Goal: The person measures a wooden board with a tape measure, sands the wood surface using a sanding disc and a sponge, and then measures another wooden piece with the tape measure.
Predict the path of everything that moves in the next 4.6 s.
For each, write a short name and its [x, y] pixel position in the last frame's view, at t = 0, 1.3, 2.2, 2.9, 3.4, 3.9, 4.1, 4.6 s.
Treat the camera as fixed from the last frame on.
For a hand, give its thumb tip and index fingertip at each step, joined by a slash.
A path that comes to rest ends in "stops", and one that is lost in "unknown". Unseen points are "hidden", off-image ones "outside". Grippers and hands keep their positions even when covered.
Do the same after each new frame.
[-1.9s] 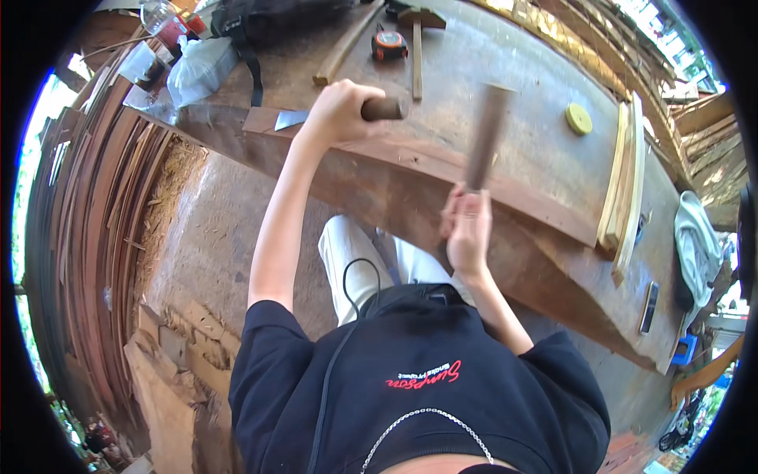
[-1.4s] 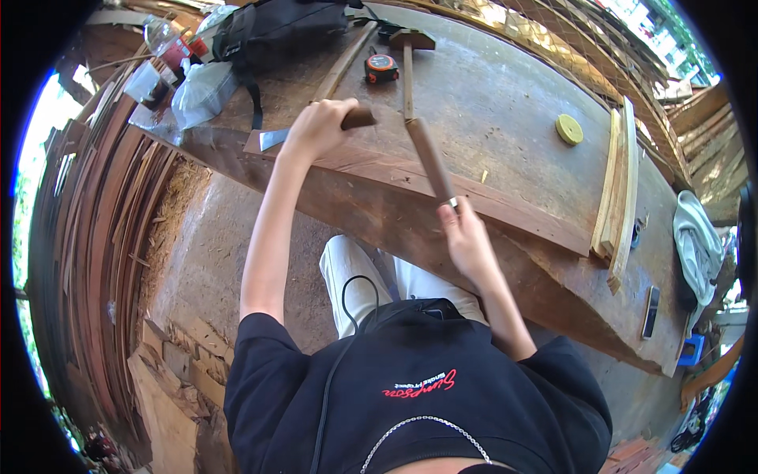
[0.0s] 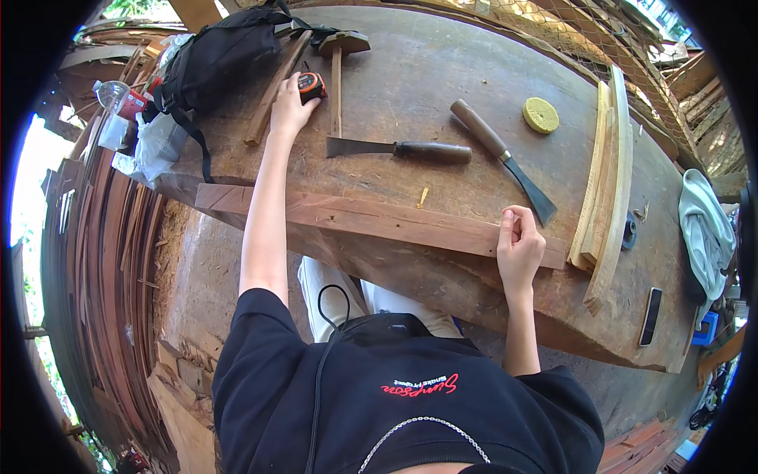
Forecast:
orange and black tape measure: [309, 87] [402, 294] [528, 250] [515, 234] [517, 236] [518, 235] [519, 237] [535, 246]
left hand: [318, 98]/[299, 72] [377, 263]/[384, 275] [194, 183]/[200, 187] [204, 181]/[205, 186] [203, 182]/[205, 188] [202, 179]/[212, 184] [203, 174]/[211, 179] [190, 172]/[197, 178]
right hand: [509, 211]/[506, 214] [398, 303]/[400, 267] [530, 239]/[558, 205] [516, 233]/[543, 200] [518, 233]/[543, 200] [517, 236]/[541, 202] [516, 241]/[541, 207] [526, 257]/[552, 225]

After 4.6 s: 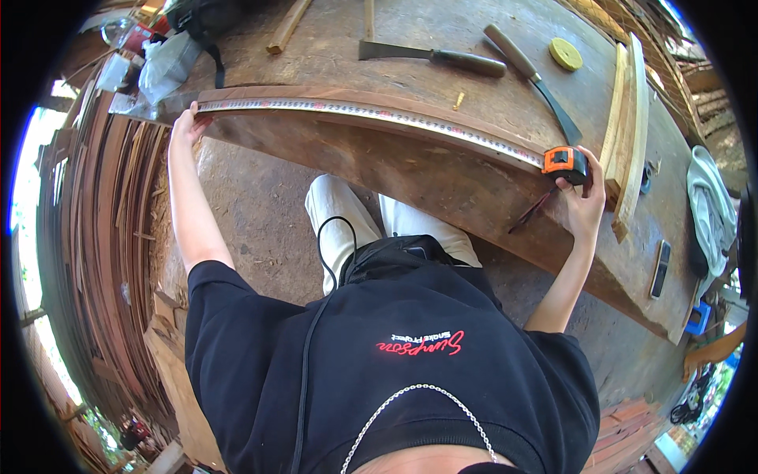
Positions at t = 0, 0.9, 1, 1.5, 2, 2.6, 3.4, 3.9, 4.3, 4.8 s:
orange and black tape measure: [565, 165] [588, 187] [586, 185] [583, 191] [584, 194] [586, 195] [579, 192] [578, 193] [579, 193] [584, 196]
left hand: [195, 99]/[202, 106] [190, 99]/[197, 106] [188, 101]/[195, 107] [186, 98]/[194, 104] [185, 99]/[192, 106] [185, 99]/[192, 106] [179, 98]/[188, 104] [181, 98]/[189, 105] stops
right hand: [555, 176]/[580, 149] [580, 194]/[605, 173] [580, 194]/[605, 172] [578, 199]/[605, 179] stops

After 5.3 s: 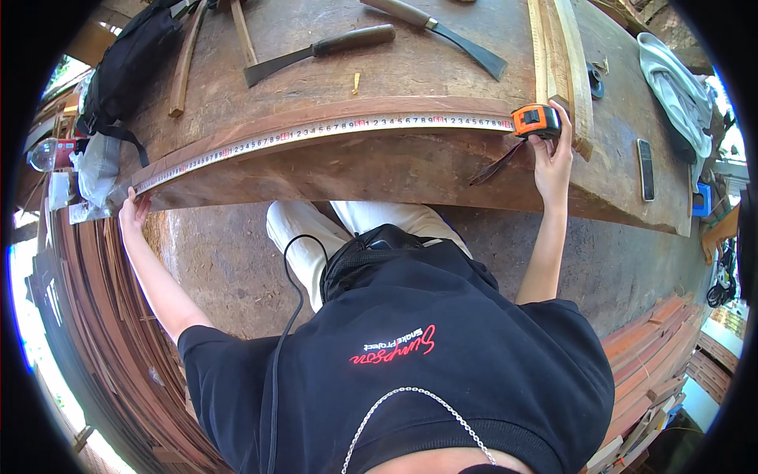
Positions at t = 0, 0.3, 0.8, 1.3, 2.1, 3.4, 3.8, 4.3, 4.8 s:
orange and black tape measure: [537, 122] [537, 122] [538, 121] [534, 121] [535, 122] [534, 123] [535, 124] [520, 145] [474, 191]
left hand: [130, 185]/[139, 190] [133, 184]/[138, 188] [134, 183]/[137, 186] [139, 178]/[141, 184] [139, 180]/[139, 188] [132, 182]/[132, 189] [124, 174]/[127, 178] [150, 102]/[154, 102] [395, 64]/[387, 60]
right hand: [529, 131]/[552, 103] [532, 129]/[554, 103] [535, 128]/[555, 102] [538, 128]/[559, 101] [539, 127]/[559, 101] [536, 128]/[557, 101] [536, 128]/[557, 103] [508, 151]/[546, 122] [450, 200]/[499, 181]

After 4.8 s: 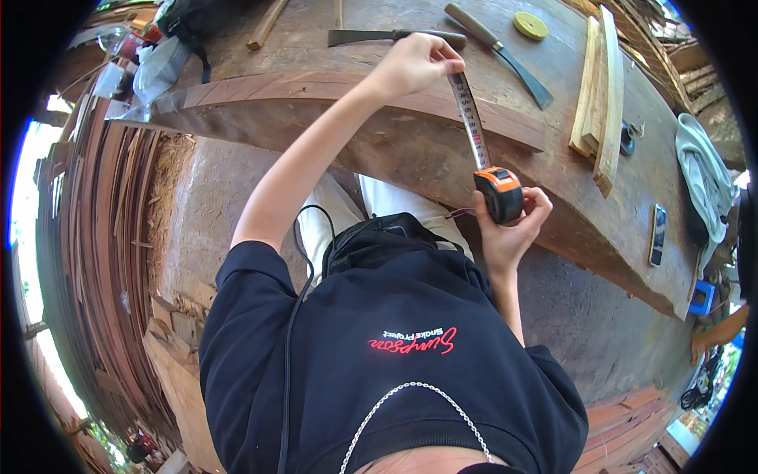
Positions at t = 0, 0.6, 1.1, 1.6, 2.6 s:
orange and black tape measure: [499, 193] [460, 191] [464, 180] [466, 164] [471, 147]
left hand: [461, 66]/[454, 63] [471, 94]/[466, 90] [472, 97]/[465, 92] stops
right hand: [475, 195]/[523, 190] [430, 191]/[484, 185] [437, 178]/[483, 157] [442, 160]/[479, 140] [444, 146]/[484, 128]

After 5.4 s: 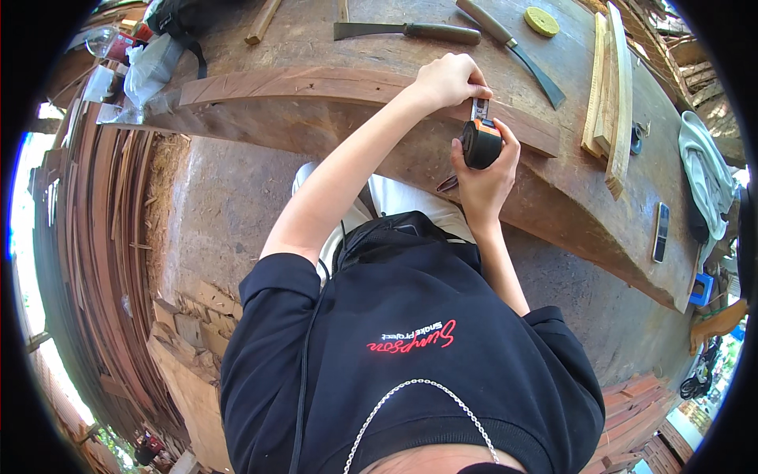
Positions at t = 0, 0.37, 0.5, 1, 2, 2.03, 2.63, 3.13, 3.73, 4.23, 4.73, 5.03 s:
orange and black tape measure: [481, 142] [480, 141] [479, 139] [525, 129] [583, 66] stops
long reddish-brown wooden board: [370, 87] [370, 87] [370, 87] [370, 87] [370, 87] [370, 87] [371, 89] outside outside outside stops
long pale wooden slat: [624, 95] [624, 95] [624, 95] [624, 95] [624, 95] [624, 95] [624, 95] [624, 95] [624, 95] [624, 95] [617, 84] [618, 80]
left hand: [488, 96]/[482, 91] [486, 95]/[479, 90] [486, 95]/[479, 91] [472, 73]/[470, 73] [250, 402]/[138, 129] [258, 412]/[136, 126] unknown
right hand: [456, 141]/[498, 121] [455, 141]/[497, 120] [455, 139]/[495, 120] [508, 119]/[543, 108] [468, 85]/[467, 54] [461, 95]/[460, 63] [441, 117]/[445, 75] [525, 65]/[549, 33] [509, 2]/outside [523, 5]/outside [601, 89]/[626, 111] [610, 94]/[627, 112]

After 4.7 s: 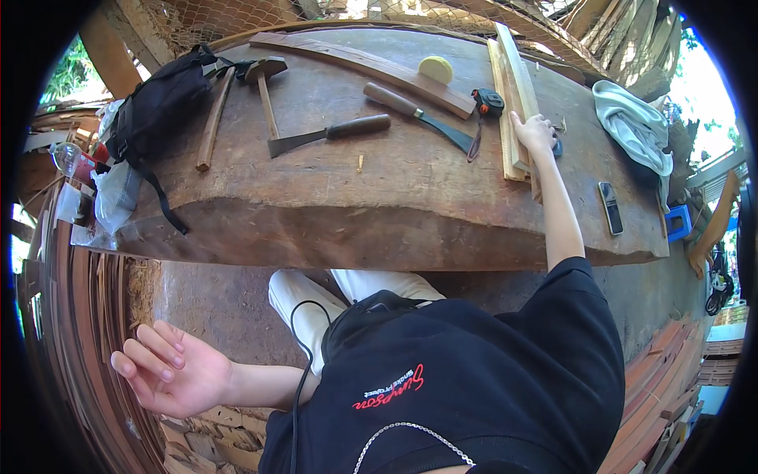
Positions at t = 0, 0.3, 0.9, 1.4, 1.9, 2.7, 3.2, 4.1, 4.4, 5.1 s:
long pale wooden slat: [525, 101] [524, 96] [361, 143] [370, 190] [375, 191] [371, 188] [371, 187] [359, 186] [361, 182] [353, 189]
round dark sanding disc with knob: [555, 146] [555, 146] [555, 146] [555, 146] [554, 139] [465, 195] [468, 198] [503, 198] [394, 180] [479, 189]
left hand: [130, 375]/[136, 372] [155, 393]/[165, 387] [285, 198]/[276, 166] [335, 206]/[328, 180] [329, 207]/[326, 182] [337, 186]/[330, 169] [340, 184]/[332, 168] [340, 183]/[332, 170] [339, 183]/[330, 169] [334, 189]/[324, 174]
right hand: [511, 113]/[540, 120] [521, 114]/[541, 120] [478, 201]/[485, 170] [455, 192]/[453, 165] [549, 134]/[558, 133] [466, 187]/[477, 186] [466, 184]/[478, 188] [496, 182]/[506, 181] [404, 166]/[418, 159] [466, 177]/[479, 177]

